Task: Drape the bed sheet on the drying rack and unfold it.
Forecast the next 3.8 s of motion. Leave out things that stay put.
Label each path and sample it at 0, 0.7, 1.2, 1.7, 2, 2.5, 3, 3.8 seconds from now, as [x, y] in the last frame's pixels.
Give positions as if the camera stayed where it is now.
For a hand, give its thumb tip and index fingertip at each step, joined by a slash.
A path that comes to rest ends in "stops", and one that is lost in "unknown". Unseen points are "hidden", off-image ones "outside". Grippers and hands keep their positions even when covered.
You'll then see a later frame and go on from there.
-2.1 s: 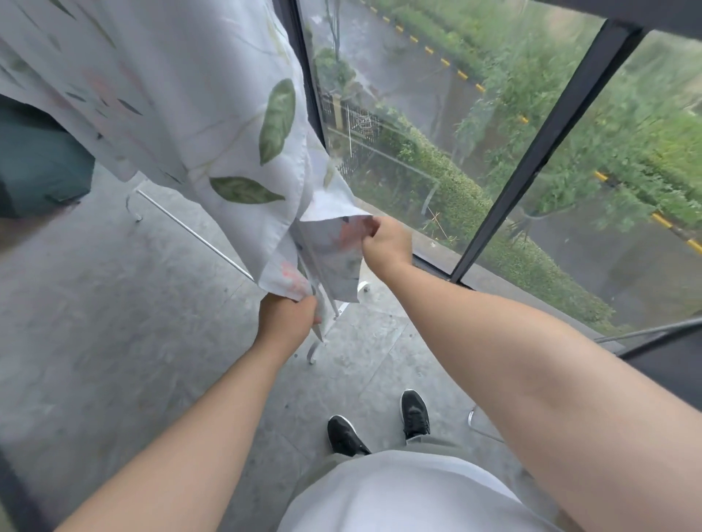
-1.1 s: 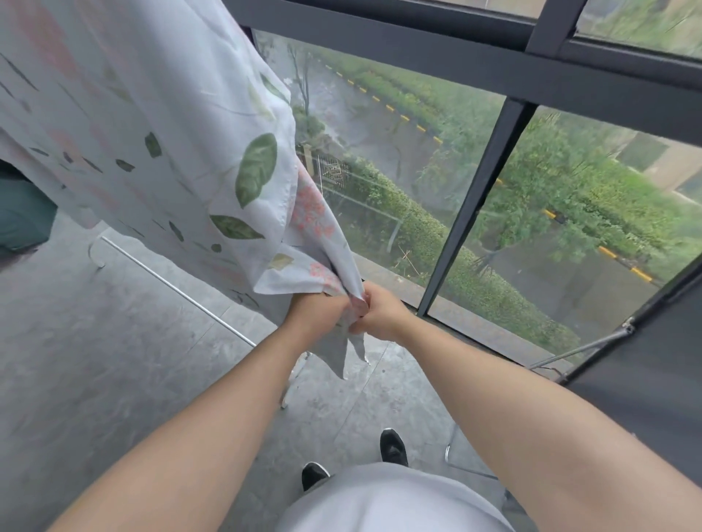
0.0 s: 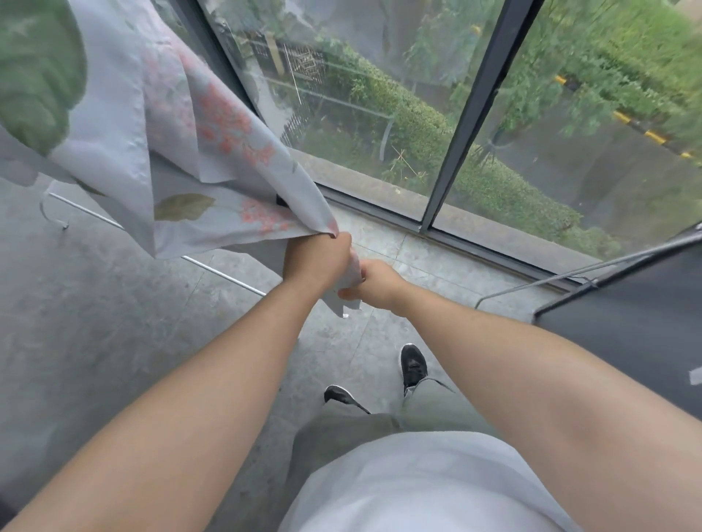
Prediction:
floral bed sheet: [132, 126] [239, 202] [260, 205] [259, 208] [262, 210] [256, 219] [249, 222] [261, 223]
left hand: [339, 235]/[337, 256] [345, 202]/[334, 220] [350, 281]/[345, 287] [335, 284]/[339, 281] [350, 296]/[349, 292] [351, 303]/[350, 297] stops
right hand: [344, 295]/[343, 288] [338, 276]/[340, 268] [345, 266]/[343, 271] [348, 278]/[345, 278] [359, 287]/[356, 290] [352, 289]/[357, 295] [357, 298]/[359, 301] [351, 297]/[352, 301]

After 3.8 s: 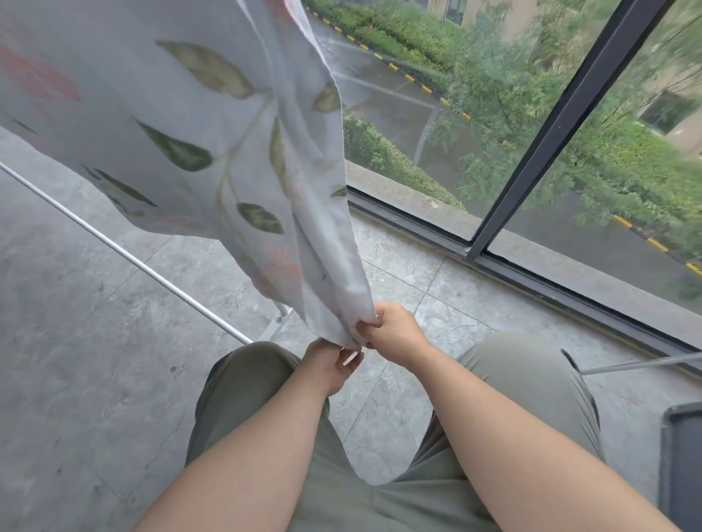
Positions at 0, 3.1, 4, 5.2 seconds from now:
floral bed sheet: [203, 137] [190, 119] [170, 81] [219, 77]
left hand: [356, 340]/[357, 325] [213, 257]/[219, 254] [191, 259]/[190, 245] [139, 211]/[145, 192]
right hand: [359, 325]/[360, 334] [415, 351]/[411, 358] [413, 303]/[410, 306] [405, 368]/[402, 364]

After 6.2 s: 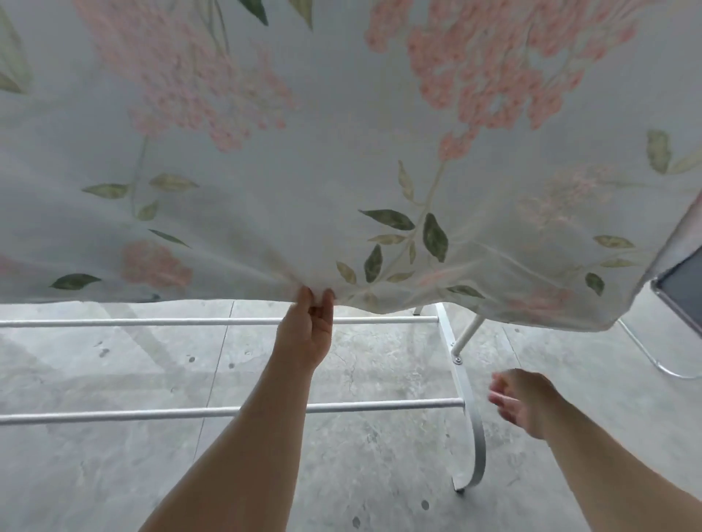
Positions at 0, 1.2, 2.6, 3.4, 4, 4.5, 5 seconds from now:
floral bed sheet: [346, 154] [259, 165] [144, 126] outside outside outside outside
left hand: [313, 287]/[318, 280] [129, 287]/[131, 282] outside outside outside outside outside
right hand: [496, 386]/[492, 385] [373, 290]/[376, 291] [227, 287]/[226, 284] [110, 307]/[108, 298] [110, 287]/[124, 275] [105, 288]/[116, 282] outside/[8, 298]

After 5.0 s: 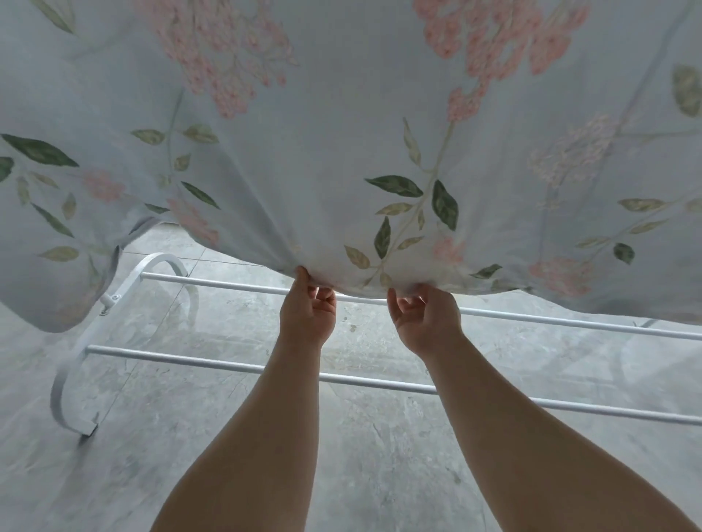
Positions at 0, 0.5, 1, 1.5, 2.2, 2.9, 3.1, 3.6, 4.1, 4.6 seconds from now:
floral bed sheet: [351, 148] [325, 143] [289, 144] [258, 126] [228, 122] [207, 133] [191, 135] [182, 98] [159, 115] [108, 112]
left hand: [311, 264]/[316, 265] [250, 264]/[251, 261] [232, 277]/[239, 269] [217, 267]/[220, 258] [202, 240]/[209, 237] [140, 246]/[168, 230] [108, 251]/[118, 239] [72, 253]/[83, 238] [66, 279]/[52, 272] outside
right hand: [405, 293]/[410, 276] [402, 275]/[414, 263] [412, 274]/[411, 265] [311, 290]/[311, 270] [293, 262]/[300, 257] [241, 270]/[243, 267] [248, 277]/[248, 271] [265, 258]/[269, 264] [249, 264]/[259, 262] [195, 270]/[202, 258]

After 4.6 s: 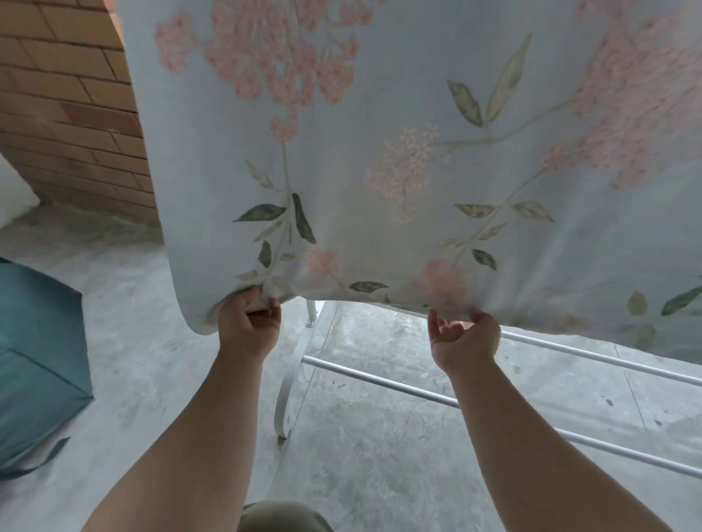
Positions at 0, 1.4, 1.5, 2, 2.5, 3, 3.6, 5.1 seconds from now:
floral bed sheet: [417, 159] [462, 125] [461, 134] [459, 132] [472, 115] [458, 102] [421, 53] [473, 10]
left hand: [266, 289]/[257, 278] [357, 277]/[358, 277] [364, 263]/[338, 290] [295, 210]/[289, 209] [287, 160]/[290, 157] [287, 156]/[298, 154] [293, 174]/[291, 155] [271, 131]/[273, 140]
right hand: [459, 310]/[456, 297] [450, 276]/[446, 260] [441, 273]/[446, 261] [437, 269]/[445, 259] [434, 269]/[441, 261] [427, 255]/[430, 251] [373, 286]/[362, 295] [318, 199]/[324, 195]

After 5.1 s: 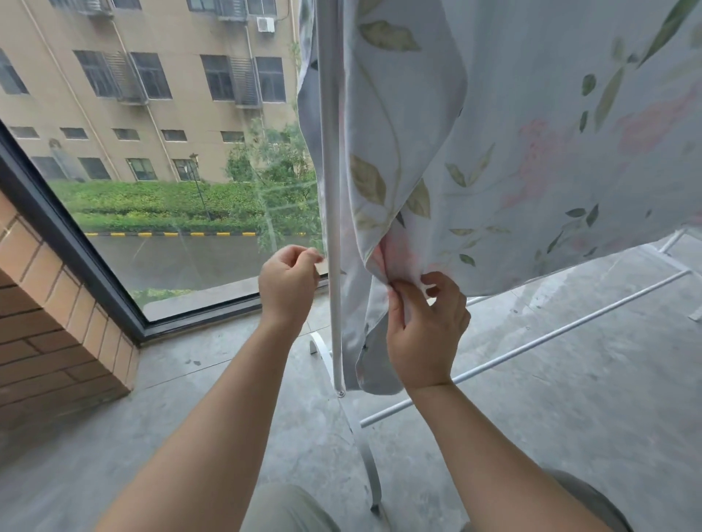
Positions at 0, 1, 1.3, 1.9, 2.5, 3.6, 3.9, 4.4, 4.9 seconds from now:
floral bed sheet: [483, 148] [400, 182] [379, 196] [373, 221] [360, 238] [365, 236] [365, 229] [349, 231] [346, 236]
left hand: [314, 254]/[323, 261] [216, 285]/[218, 288] [261, 319]/[248, 308] [304, 346]/[288, 343] [302, 377]/[292, 362] [252, 405]/[253, 403] [209, 392]/[211, 391] [183, 392]/[178, 402] [178, 395]/[170, 401]
right hand: [394, 290]/[397, 285] [270, 320]/[270, 327] [273, 334]/[245, 318] [333, 359]/[310, 345] [316, 360]/[290, 349] [303, 394]/[295, 402] [361, 344]/[357, 343] [366, 331]/[358, 320] [380, 325]/[372, 315]

